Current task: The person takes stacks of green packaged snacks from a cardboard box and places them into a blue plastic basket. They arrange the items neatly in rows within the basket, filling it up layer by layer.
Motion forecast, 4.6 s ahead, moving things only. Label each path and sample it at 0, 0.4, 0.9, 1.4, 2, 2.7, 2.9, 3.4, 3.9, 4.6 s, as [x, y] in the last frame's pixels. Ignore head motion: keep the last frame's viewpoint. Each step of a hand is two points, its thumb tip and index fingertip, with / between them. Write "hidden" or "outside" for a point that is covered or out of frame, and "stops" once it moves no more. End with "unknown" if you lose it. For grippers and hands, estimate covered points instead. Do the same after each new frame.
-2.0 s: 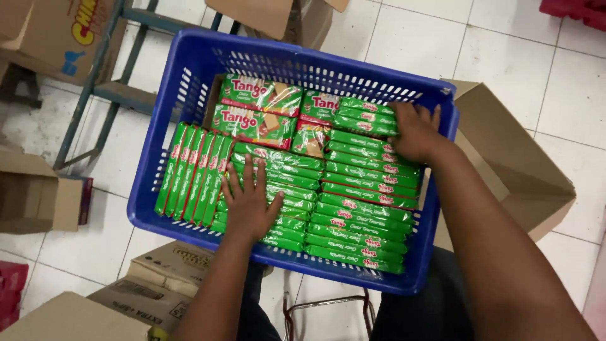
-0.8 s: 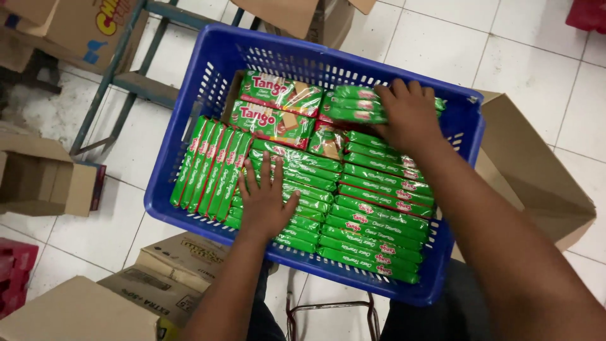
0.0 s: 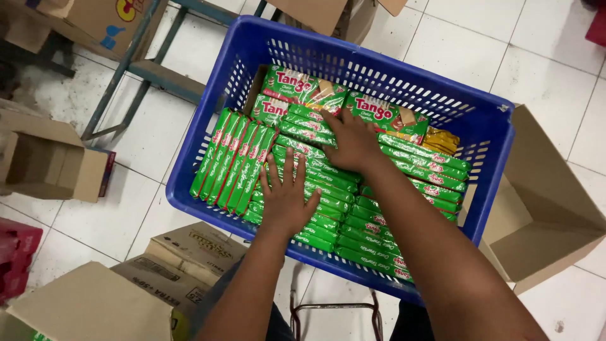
left hand: [320, 190]/[301, 156] [319, 189]/[301, 155] [327, 159]/[317, 137] [340, 148]/[335, 120] [330, 297]/[335, 279] outside outside outside outside outside
right hand: [324, 149]/[321, 112] [362, 136]/[367, 107] [362, 153]/[376, 132] [384, 166]/[404, 139] [378, 270]/[373, 253] outside outside outside outside/[138, 330] outside

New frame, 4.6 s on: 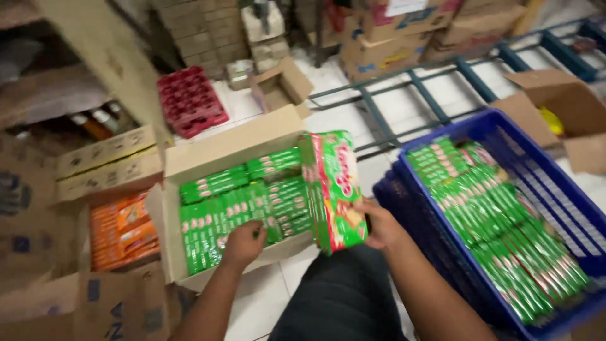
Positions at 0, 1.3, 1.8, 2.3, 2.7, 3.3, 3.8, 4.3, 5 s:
stack of green Tango wafer packs: [333, 191] outside [566, 239] [568, 245] stops
left hand: [265, 229]/[264, 225] [532, 255]/[533, 238] [529, 253]/[541, 235] [530, 253]/[541, 235] [530, 254]/[541, 236] [509, 259]/[516, 247] [402, 255]/[409, 249] [274, 224]/[252, 221] [289, 227]/[261, 204]
right hand: [348, 203]/[336, 195] [584, 255]/outside [553, 246]/[570, 226] [555, 239]/[571, 228] [546, 237]/[566, 226] [512, 272]/[530, 262] [473, 301]/[466, 291] [384, 266]/[371, 256] [377, 273]/[365, 263]

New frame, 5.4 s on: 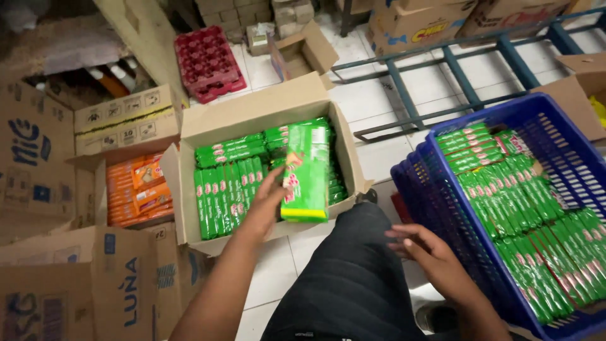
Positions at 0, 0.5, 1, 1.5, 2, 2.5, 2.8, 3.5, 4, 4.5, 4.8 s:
stack of green Tango wafer packs with yellow ends: [307, 172] [411, 244] [450, 273] [487, 284] outside [550, 168] [556, 174] stops
left hand: [291, 190]/[286, 165] [365, 222]/[379, 245] [413, 226]/[417, 272] [485, 240]/[493, 254] [537, 189]/[543, 178] [528, 187]/[541, 161] [529, 185]/[545, 165] [521, 192]/[532, 172] [484, 243]/[491, 239] [324, 197]/[330, 189] [265, 198]/[239, 181]
right hand: [406, 240]/[394, 229] [424, 269]/[446, 230] [462, 285]/[465, 260] [502, 276]/[497, 262] [593, 177]/outside [538, 180]/[558, 160] [551, 180]/[566, 167] [544, 209]/[566, 201] [492, 272]/[492, 267] [425, 268]/[416, 260] [395, 257]/[382, 249]

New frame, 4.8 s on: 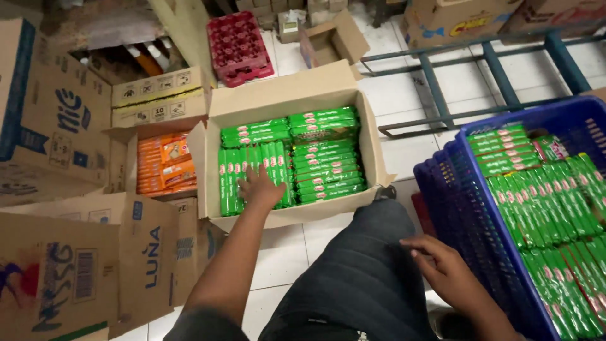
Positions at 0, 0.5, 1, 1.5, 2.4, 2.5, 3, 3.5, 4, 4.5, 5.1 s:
stack of green Tango wafer packs: [276, 174] [279, 174] [278, 170] [338, 169] [537, 329] [566, 309] [605, 128] [567, 123] [566, 125] [574, 114] outside
left hand: [286, 184]/[261, 165] [307, 192]/[275, 172] [296, 189]/[276, 157] [321, 172]/[321, 153] [524, 251]/[526, 245] [523, 219]/[528, 216] [528, 172]/[530, 153] [528, 170]/[533, 151] [531, 168]/[532, 153] [532, 170]/[536, 151] [529, 174]/[531, 143]
right hand: [413, 254]/[399, 245] [381, 241]/[369, 235] [393, 243]/[380, 237] [429, 247]/[422, 229] outside/[534, 312] [567, 324]/[573, 294] outside [579, 144]/[572, 112] [548, 147]/[545, 116] [564, 128]/[575, 104] [583, 143]/[569, 120]

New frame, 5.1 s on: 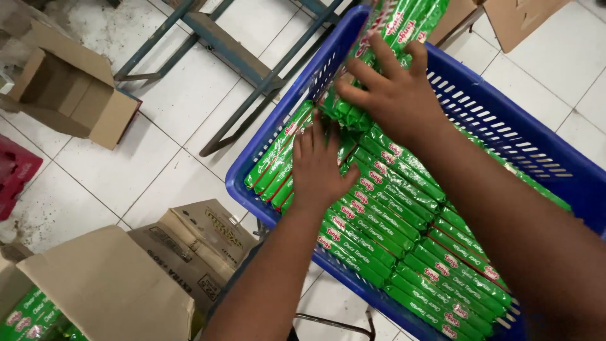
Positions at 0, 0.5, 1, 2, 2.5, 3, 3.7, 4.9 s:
stack of green Tango wafer packs: [403, 161] [403, 161] [403, 161] [403, 161] [403, 161] [403, 161] [403, 161] [429, 159]
stack of green Tango wafer packs: [383, 59] [378, 62] [353, 69] [441, 113] [548, 251] [446, 129] [431, 81] [418, 264]
left hand: [356, 164]/[334, 122] [345, 157]/[330, 129] [336, 165]/[317, 132] [338, 165]/[321, 124] [351, 232]/[345, 196] [355, 237]/[344, 195] [362, 232]/[345, 191] [344, 226]/[345, 191]
right hand: [382, 98]/[344, 86] [371, 110]/[331, 91] [357, 106]/[315, 90] [401, 135]/[466, 83] [553, 258]/[592, 246] [486, 118]/[467, 120] [475, 72]/[478, 92] [405, 172]/[404, 144]

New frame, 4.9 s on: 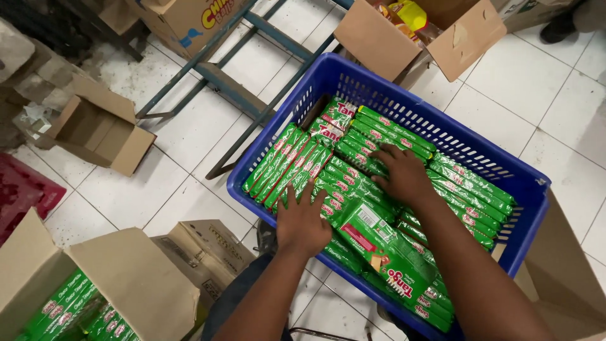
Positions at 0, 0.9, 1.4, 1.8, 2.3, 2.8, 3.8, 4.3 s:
stack of green Tango wafer packs: [371, 156] [330, 128] [322, 121] stops
stack of green Tango wafer packs with yellow ends: [393, 134] [393, 134] [381, 120] [381, 121] [383, 110] [367, 119] [325, 131] [326, 129]
right hand: [374, 179]/[371, 156] [344, 132]/[340, 119] [370, 130]/[366, 111] [383, 142]/[400, 121] [395, 134]/[414, 108] [377, 143]/[392, 116] [329, 151]/[328, 135] [338, 146]/[347, 129]

